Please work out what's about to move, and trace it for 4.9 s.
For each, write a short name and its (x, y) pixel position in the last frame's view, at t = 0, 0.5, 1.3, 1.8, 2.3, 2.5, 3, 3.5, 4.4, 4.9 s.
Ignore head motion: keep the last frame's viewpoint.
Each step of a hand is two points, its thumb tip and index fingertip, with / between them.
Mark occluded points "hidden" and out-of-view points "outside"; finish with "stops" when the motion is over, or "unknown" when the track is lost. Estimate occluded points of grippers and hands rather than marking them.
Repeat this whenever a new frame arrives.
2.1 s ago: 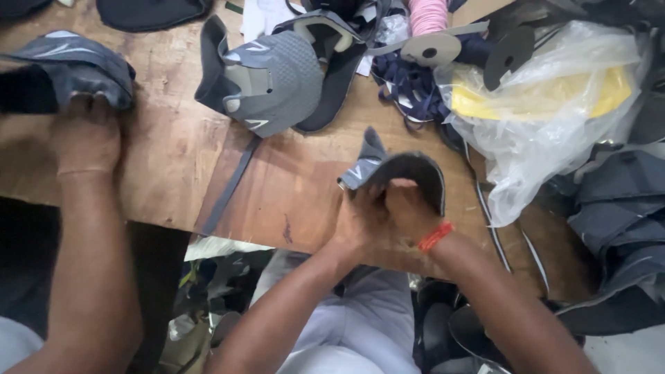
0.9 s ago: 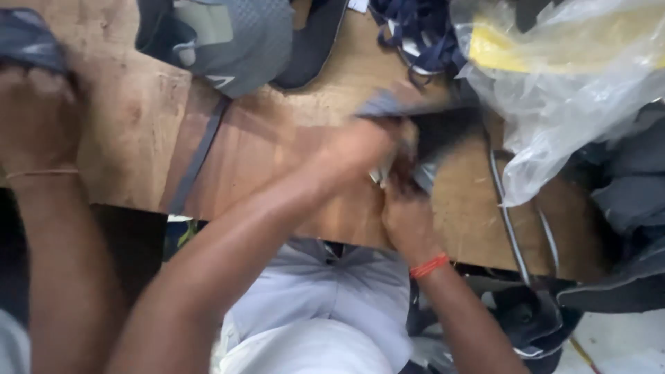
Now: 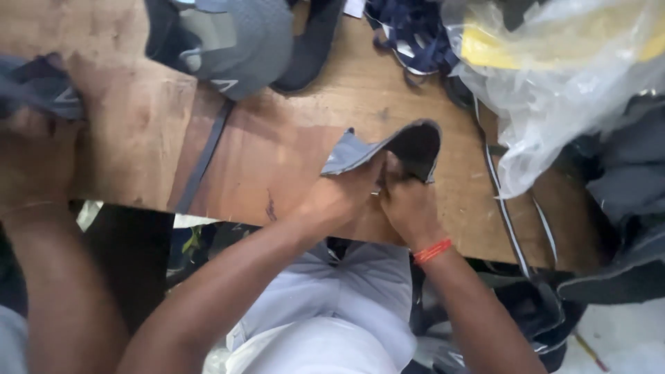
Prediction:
grey shoe upper with white logo: (382, 149) (386, 133) (404, 192) (403, 178) (409, 171) (407, 155) (340, 130) (333, 125) (341, 140) (342, 147)
left hand: (369, 177)/(379, 153) (379, 154)/(372, 150) (378, 208)/(395, 182) (371, 217)/(383, 198) (392, 217)/(401, 207) (409, 216)/(412, 198) (339, 147)/(347, 139) (338, 147)/(356, 138) (346, 146)/(347, 144) (348, 167)/(363, 145)
right hand: (382, 185)/(382, 153) (385, 176)/(381, 154) (405, 196)/(394, 164) (415, 203)/(414, 181) (396, 182)/(395, 146) (375, 190)/(383, 154) (362, 164)/(365, 150) (359, 149)/(360, 151) (361, 158)/(367, 156) (372, 161)/(373, 154)

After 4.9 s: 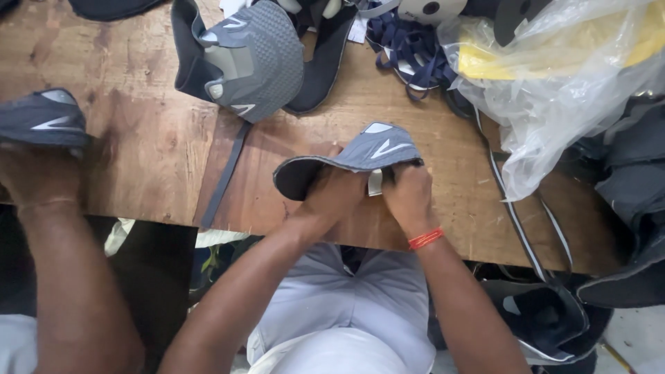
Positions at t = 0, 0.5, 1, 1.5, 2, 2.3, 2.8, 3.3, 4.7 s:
grey shoe upper with white logo: (355, 158) (359, 160) (361, 161) (354, 155) (363, 168) (375, 161) (375, 156) (375, 171) (387, 173)
left hand: (362, 176)/(376, 155) (364, 179)/(365, 165) (360, 182)/(374, 158) (355, 176)/(357, 166) (375, 195)/(380, 165) (375, 166)/(382, 146) (389, 148)/(394, 133) (378, 177)/(385, 146) (371, 211)/(377, 193)
right hand: (385, 169)/(386, 163) (388, 169)/(388, 158) (375, 174)/(382, 170) (383, 180)/(382, 169) (395, 179)/(393, 169) (400, 185)/(399, 170) (408, 185)/(401, 166) (394, 197)/(391, 187) (399, 192)/(397, 177)

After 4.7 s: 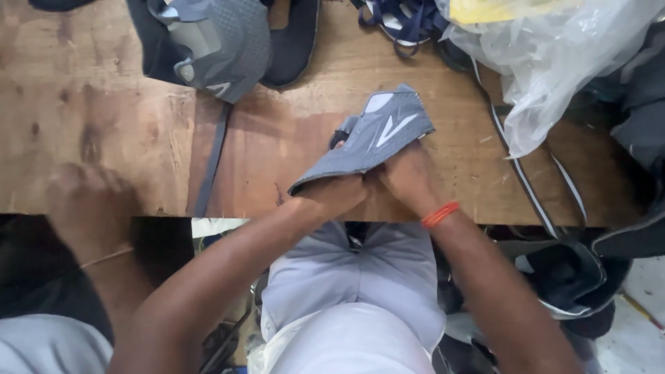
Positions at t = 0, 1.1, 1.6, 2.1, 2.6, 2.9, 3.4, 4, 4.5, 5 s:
grey shoe upper with white logo: (369, 140) (371, 127) (366, 117) (383, 126) (388, 122) (388, 119) (394, 117) (397, 109) (378, 99) (364, 116)
left hand: (357, 182)/(361, 163) (368, 146)/(373, 114) (360, 143)/(363, 131) (379, 165)/(384, 154) (368, 181)/(369, 175) (376, 171)/(380, 152) (382, 164)/(386, 146) (394, 158)/(396, 141) (387, 151)/(383, 132) (353, 135)/(350, 122)
right hand: (383, 159)/(379, 143) (378, 169)/(377, 148) (354, 188)/(368, 138) (396, 149)/(395, 133) (388, 145)/(382, 127) (393, 148)/(397, 128) (416, 135)/(411, 111) (402, 140)/(403, 127) (425, 99)/(411, 73) (343, 163)/(319, 129)

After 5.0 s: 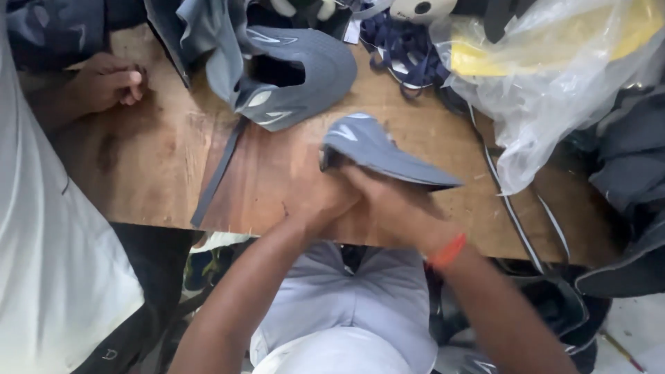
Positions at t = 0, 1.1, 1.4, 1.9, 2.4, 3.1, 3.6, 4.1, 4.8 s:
grey shoe upper with white logo: (382, 156) (400, 158) (404, 156) (421, 165) (420, 170) (425, 161) (413, 170) (410, 168) (407, 172)
left hand: (370, 172)/(368, 160) (361, 176)/(369, 164) (361, 192)/(367, 181) (379, 206)/(372, 209) (396, 209)/(398, 179) (415, 230)/(410, 186) (403, 236)/(394, 211) (403, 228)/(392, 208) (362, 218)/(370, 204)
right hand: (360, 197)/(342, 163) (390, 162)/(391, 143) (398, 165)/(392, 139) (412, 179)/(409, 165) (416, 177)/(411, 157) (420, 184)/(402, 164) (394, 185)/(386, 169) (391, 192)/(377, 176) (385, 190)/(378, 170)

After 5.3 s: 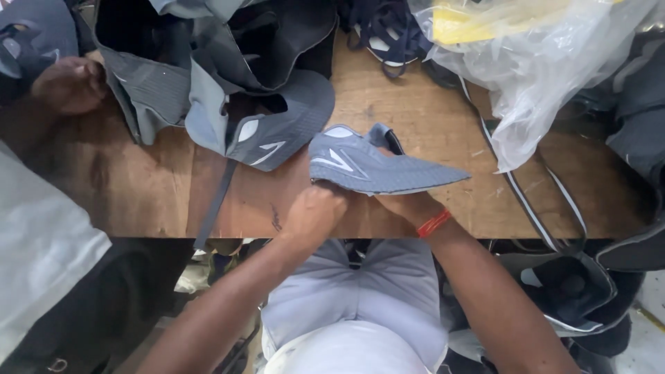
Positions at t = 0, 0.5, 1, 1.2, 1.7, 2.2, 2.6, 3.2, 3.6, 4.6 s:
grey shoe upper with white logo: (376, 166) (375, 162) (375, 159) (376, 164) (374, 165) (379, 160) (374, 157) (376, 153) (373, 148) (384, 155)
left hand: (330, 206)/(330, 211) (329, 201)/(328, 204) (332, 196)/(330, 200) (328, 198)/(330, 200) (331, 200)/(333, 200) (340, 207)/(334, 196) (332, 216)/(326, 210) (350, 220)/(350, 200) (345, 215)/(355, 188) (324, 165)/(310, 125)
right hand: (363, 179)/(362, 156) (361, 176)/(358, 159) (361, 178)/(357, 161) (364, 179)/(356, 163) (356, 185)/(350, 169) (360, 192)/(345, 172) (360, 185)/(350, 163) (360, 183)/(348, 159) (362, 184)/(354, 170) (330, 203)/(345, 160)

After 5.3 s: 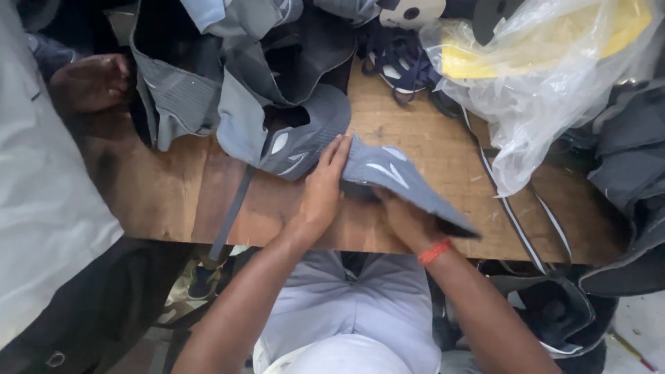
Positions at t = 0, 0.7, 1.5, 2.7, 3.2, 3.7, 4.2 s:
grey shoe upper with white logo: (400, 182) (410, 200) (440, 181) (446, 210) (438, 206) (446, 212) (446, 210)
left hand: (335, 186)/(347, 134) (345, 184)/(353, 144) (355, 186)/(357, 149) (374, 204)/(379, 161) (378, 210)/(378, 164) (381, 211)/(383, 164) (382, 211)/(383, 162)
right hand: (387, 193)/(378, 173) (388, 257)/(372, 239) (370, 289)/(352, 269) (381, 205)/(379, 203) (458, 250)/(461, 273) (408, 229)/(402, 237) (404, 247)/(402, 258)

